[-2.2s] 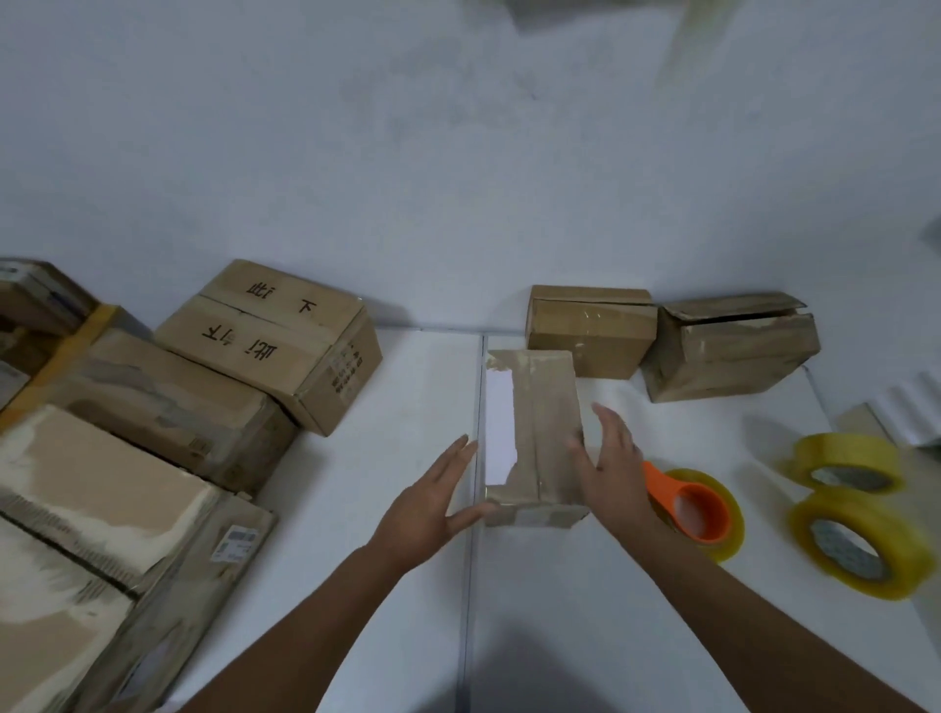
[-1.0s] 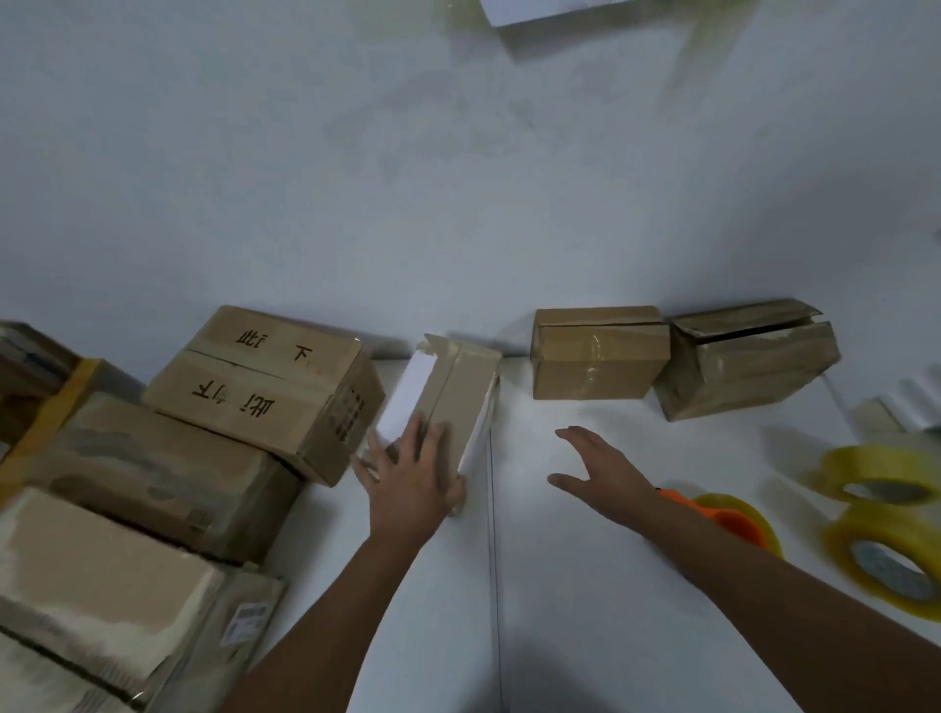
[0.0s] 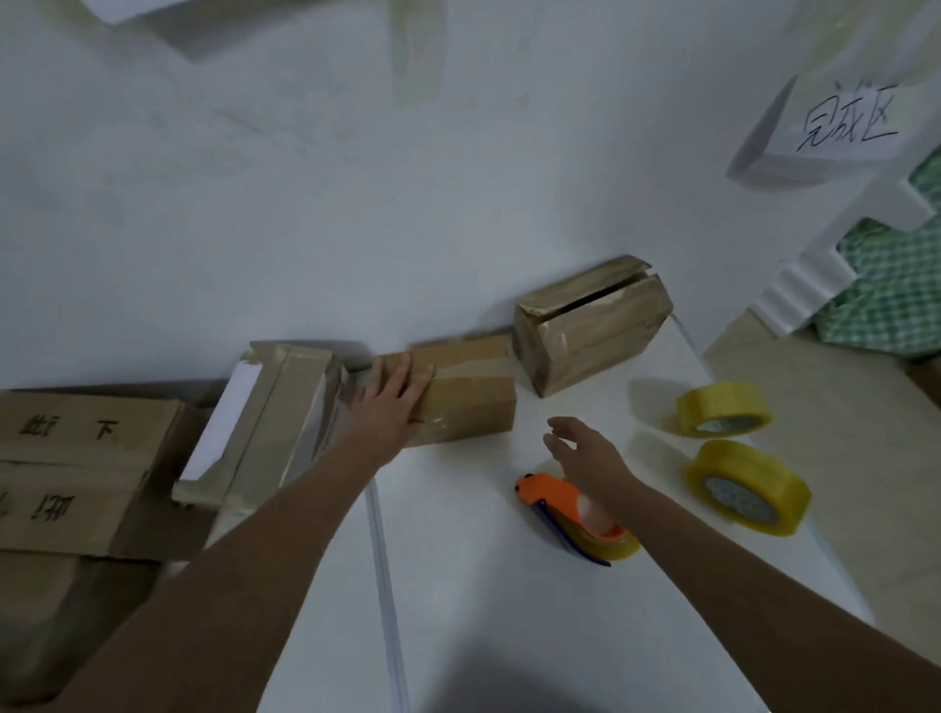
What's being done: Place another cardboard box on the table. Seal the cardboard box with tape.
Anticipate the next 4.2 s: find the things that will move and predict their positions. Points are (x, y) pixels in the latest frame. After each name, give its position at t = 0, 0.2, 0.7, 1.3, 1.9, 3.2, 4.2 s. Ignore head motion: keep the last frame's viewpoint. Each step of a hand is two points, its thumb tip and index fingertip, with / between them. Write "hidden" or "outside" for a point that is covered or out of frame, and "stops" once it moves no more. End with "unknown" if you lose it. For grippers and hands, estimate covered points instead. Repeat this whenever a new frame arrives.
small plain brown cardboard box: (445, 390) (445, 459) (424, 610) (462, 590) (464, 591) (461, 616) (461, 616)
orange and blue tape dispenser: (578, 516) (578, 516) (578, 516) (588, 520) (591, 499) (464, 586) (477, 593)
left hand: (420, 422)/(426, 364) (426, 501)/(424, 434) (407, 686)/(396, 596) (463, 637)/(446, 561) (461, 638)/(447, 559) (374, 571)/(401, 576) (374, 574)/(396, 580)
right hand: (546, 432)/(549, 419) (519, 445)/(526, 429) (485, 572)/(487, 542) (583, 546)/(585, 526) (589, 517)/(597, 516) (456, 557)/(476, 540) (455, 564)/(472, 542)

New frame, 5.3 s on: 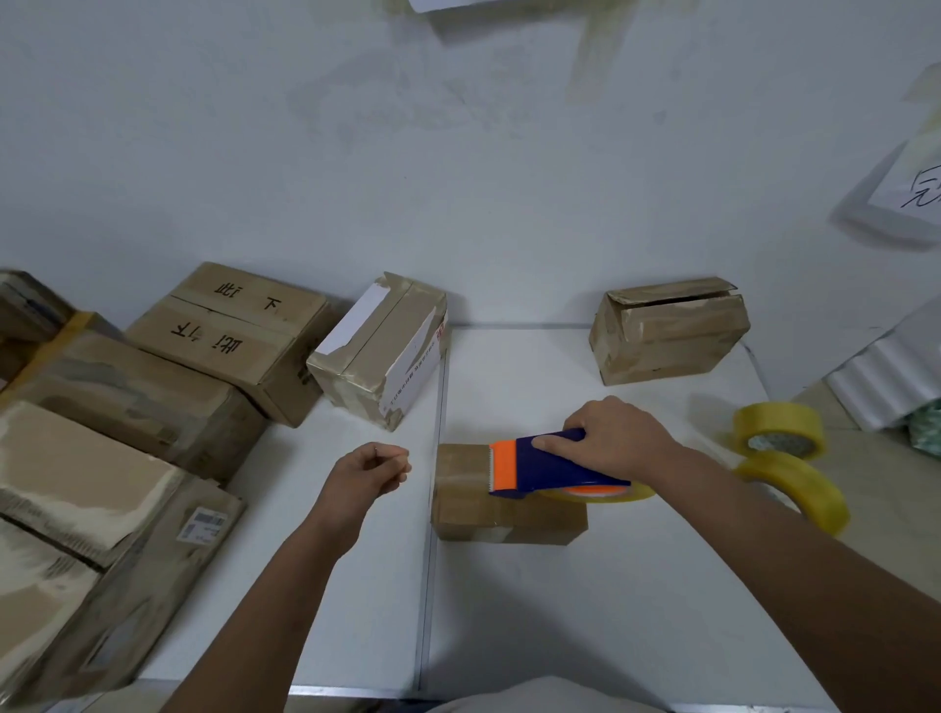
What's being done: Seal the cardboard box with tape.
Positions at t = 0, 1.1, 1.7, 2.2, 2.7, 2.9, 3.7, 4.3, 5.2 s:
small plain brown cardboard box: (507, 498) (507, 498) (507, 495) (510, 499) (514, 500) (517, 500) (530, 491) (455, 487) (463, 485)
orange and blue tape dispenser: (562, 466) (532, 466) (532, 466) (530, 467) (548, 467) (567, 471) (634, 485) (553, 501) (635, 522)
left hand: (400, 461)/(408, 460) (425, 475)/(434, 481) (449, 503)/(442, 470) (493, 525)/(468, 430) (495, 523)/(483, 439) (495, 525)/(481, 438) (509, 529)/(490, 443) (473, 539)/(467, 449) (514, 534)/(498, 441)
right hand: (532, 430)/(568, 447) (520, 425)/(541, 431) (515, 423)/(540, 433) (516, 419)/(546, 438) (518, 435)/(558, 454) (536, 439)/(576, 457) (610, 453)/(639, 476) (543, 472)/(562, 499) (617, 494)/(630, 509)

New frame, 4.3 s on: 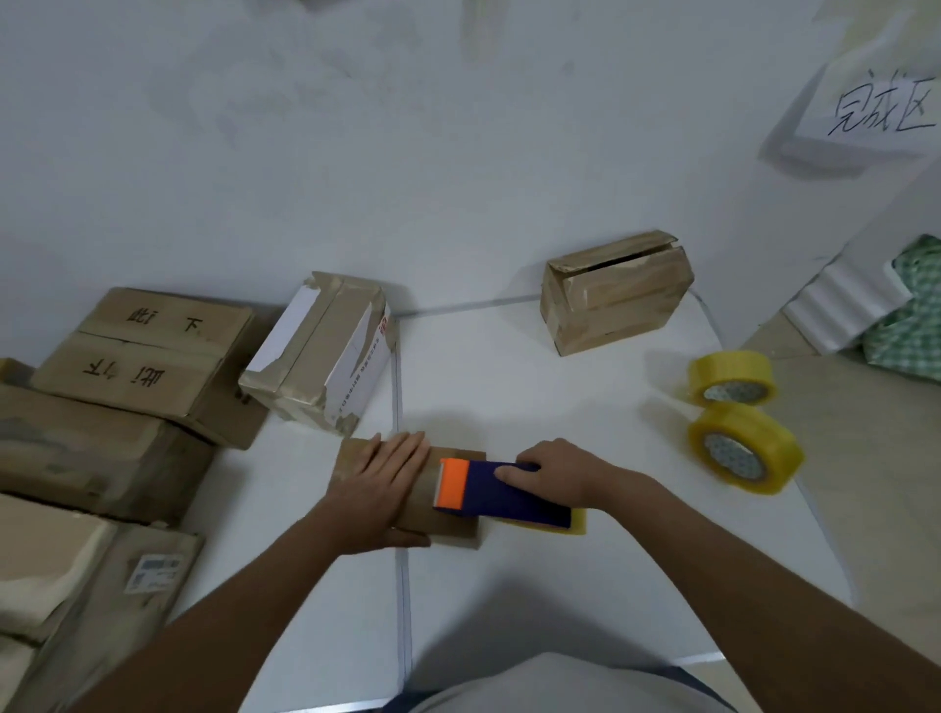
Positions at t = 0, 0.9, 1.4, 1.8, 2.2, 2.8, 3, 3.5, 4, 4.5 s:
small plain brown cardboard box: (409, 492) (415, 492) (416, 499) (413, 499) (411, 491) (409, 492) (409, 493) (448, 457) (442, 448) (449, 438)
orange and blue tape dispenser: (509, 492) (593, 500) (579, 503) (567, 491) (579, 460) (566, 474) (566, 474) (566, 474) (570, 469) (576, 460)
left hand: (435, 542)/(421, 449) (474, 532)/(451, 436) (497, 498)/(460, 452) (496, 500)/(459, 452) (490, 511)/(467, 452) (446, 499)/(431, 451) (445, 501)/(432, 452) (470, 489)/(483, 449) (483, 518)/(464, 452) (443, 501)/(456, 463)
right hand: (495, 465)/(520, 487) (572, 474)/(589, 485) (565, 481)/(577, 483) (538, 474)/(552, 466) (556, 478)/(566, 438) (506, 539)/(485, 539) (507, 529)/(490, 524) (495, 495)/(495, 477) (553, 494)/(572, 470) (564, 481)/(580, 478)

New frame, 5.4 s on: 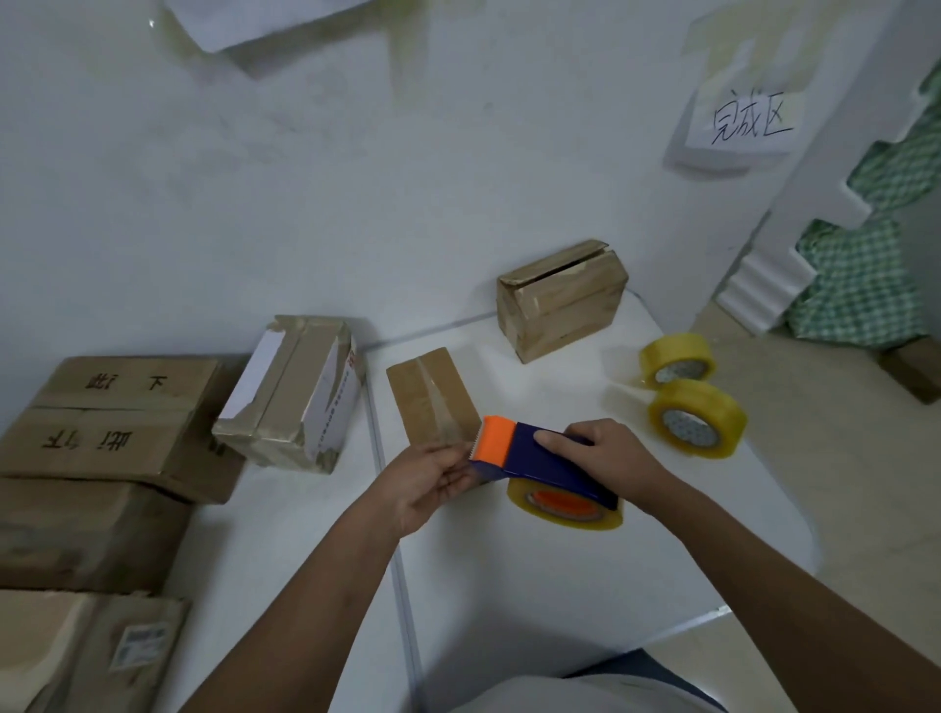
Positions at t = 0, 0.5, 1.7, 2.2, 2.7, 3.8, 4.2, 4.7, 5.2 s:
orange and blue tape dispenser: (548, 469) (543, 466) (570, 415) (565, 418) (560, 423) (562, 422) (560, 435) (566, 426) (591, 431)
left hand: (473, 452)/(482, 450) (447, 459)/(458, 460) (423, 462)/(395, 483) (421, 461)/(393, 486) (412, 452)/(385, 475) (467, 476)/(464, 437) (469, 427)/(471, 423) (474, 424)/(479, 396) (476, 422)/(479, 399)
right hand: (536, 430)/(559, 463) (514, 426)/(539, 445) (537, 392)/(574, 407) (534, 395)/(567, 409) (529, 399)/(571, 418) (530, 397)/(573, 414) (531, 410)/(574, 430) (538, 405)/(580, 423) (582, 421)/(593, 422)

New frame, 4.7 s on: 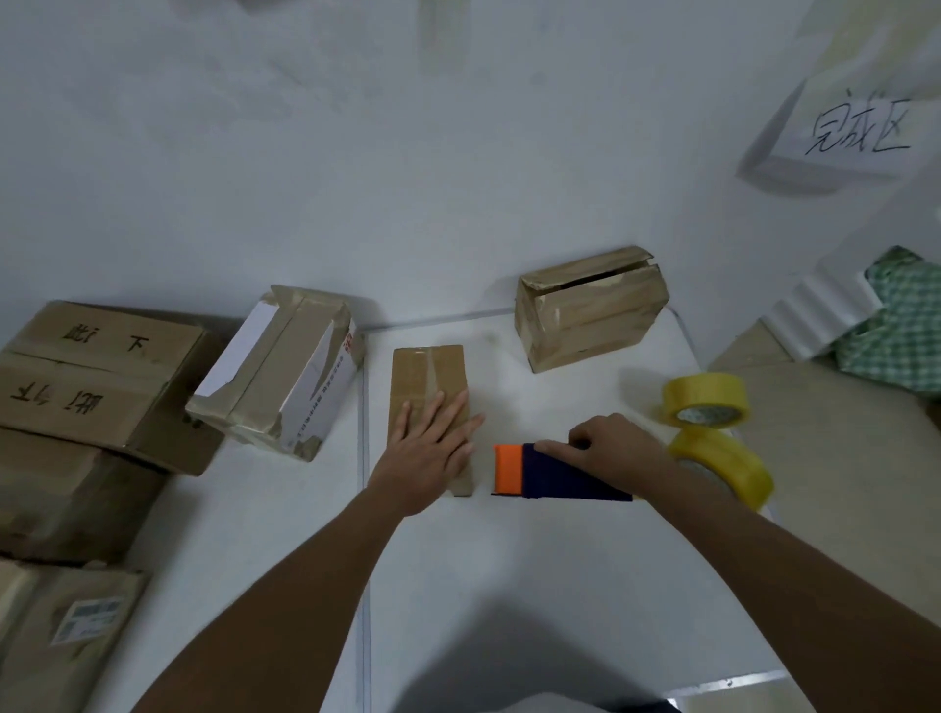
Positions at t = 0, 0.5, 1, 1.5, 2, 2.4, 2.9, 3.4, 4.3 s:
small plain brown cardboard box: (429, 419) (431, 416) (427, 415) (421, 422) (416, 437) stops
orange and blue tape dispenser: (565, 472) (590, 478) (541, 452) (562, 441) (559, 463) stops
left hand: (464, 445)/(476, 412) (466, 443)/(475, 414) (467, 442)/(472, 411) (460, 448)/(466, 421) (442, 449)/(455, 421) (439, 452)/(456, 443) (448, 507)/(449, 444) (472, 497)/(443, 452) (456, 498)/(447, 444)
right hand: (538, 441)/(582, 467) (585, 463)/(598, 463) (536, 442)/(552, 438) (543, 443)/(564, 433) (492, 475)/(481, 479) (508, 481)/(503, 491) (512, 478)/(507, 489) (505, 471)/(502, 482) (459, 451)/(460, 457)

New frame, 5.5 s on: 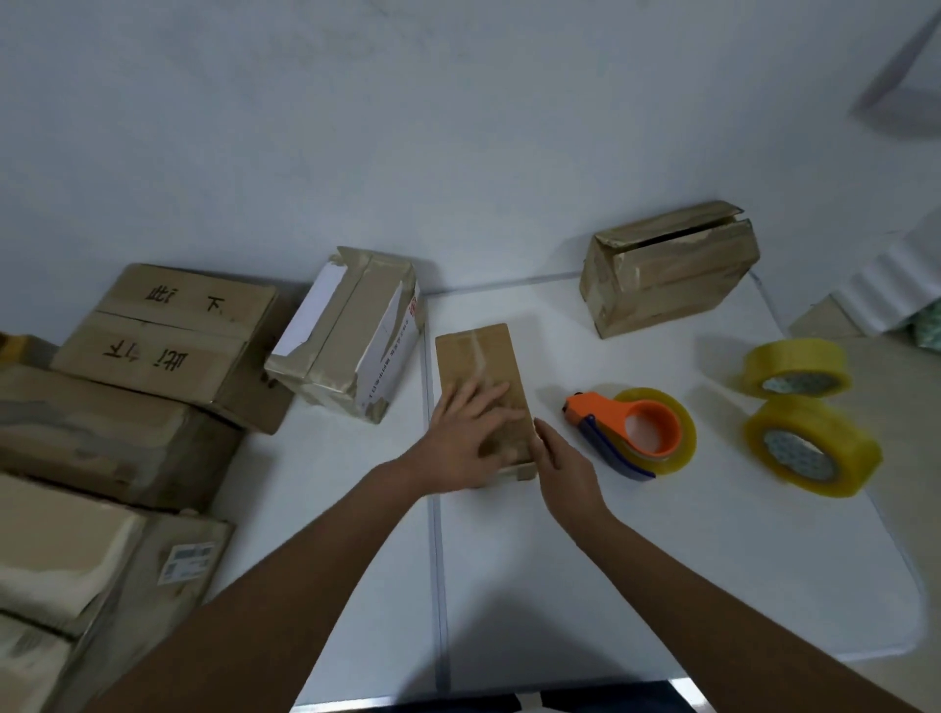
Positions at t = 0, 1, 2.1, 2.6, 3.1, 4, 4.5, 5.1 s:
small plain brown cardboard box: (484, 403) (476, 402) (485, 398) (483, 397) (487, 399) (481, 421) (474, 455) (493, 432)
left hand: (515, 445)/(520, 407) (433, 473)/(442, 469) (444, 438)/(456, 452) (456, 476)/(447, 437) (472, 475)/(451, 438) (458, 486)/(507, 425) (451, 472)/(406, 427) (527, 496)/(510, 428)
right hand: (535, 435)/(532, 416) (457, 470)/(471, 417) (468, 471)/(469, 413) (463, 469)/(469, 416) (476, 481)/(469, 414) (587, 435)/(596, 403) (534, 421)/(537, 402) (586, 461)/(583, 444)

